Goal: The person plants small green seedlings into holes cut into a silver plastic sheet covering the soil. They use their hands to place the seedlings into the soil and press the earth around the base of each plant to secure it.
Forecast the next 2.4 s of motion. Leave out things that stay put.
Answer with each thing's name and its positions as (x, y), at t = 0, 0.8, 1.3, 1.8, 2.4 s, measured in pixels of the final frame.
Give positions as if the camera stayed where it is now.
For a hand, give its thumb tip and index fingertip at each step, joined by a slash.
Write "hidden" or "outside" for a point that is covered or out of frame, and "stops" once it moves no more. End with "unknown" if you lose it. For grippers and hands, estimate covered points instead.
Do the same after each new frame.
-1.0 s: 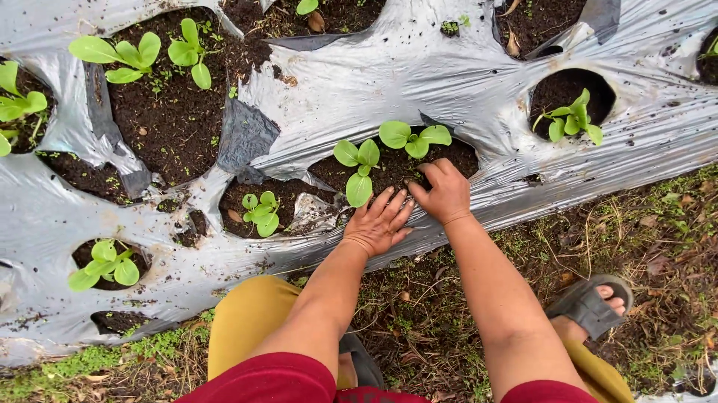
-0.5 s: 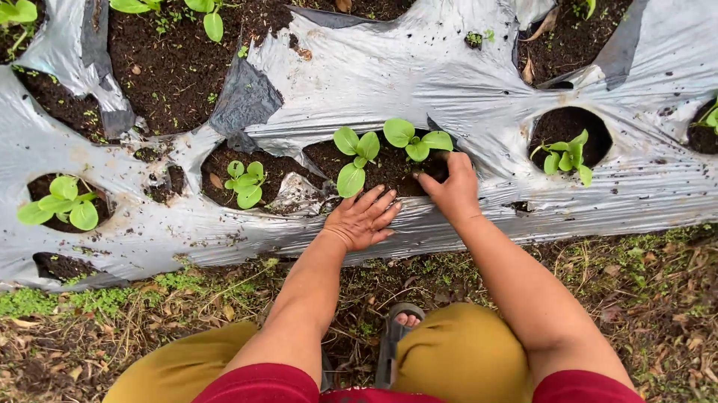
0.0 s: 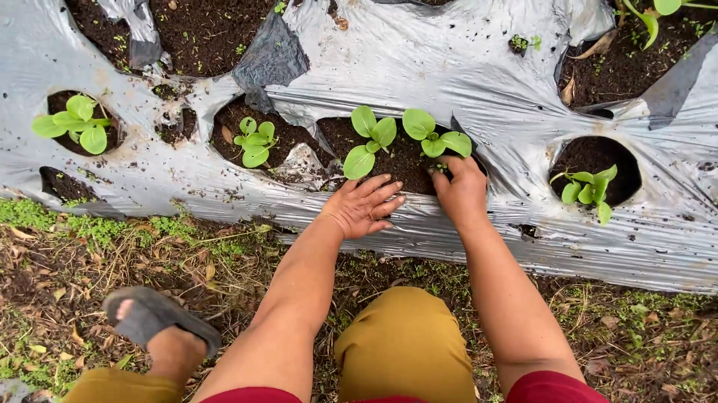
small green seedling: (434, 138) (436, 120) (438, 132) (440, 140) (434, 141)
right hand: (429, 173)/(437, 155) (405, 155)/(412, 127) (424, 177)/(430, 154) (418, 176)/(419, 159) (419, 172)/(426, 149)

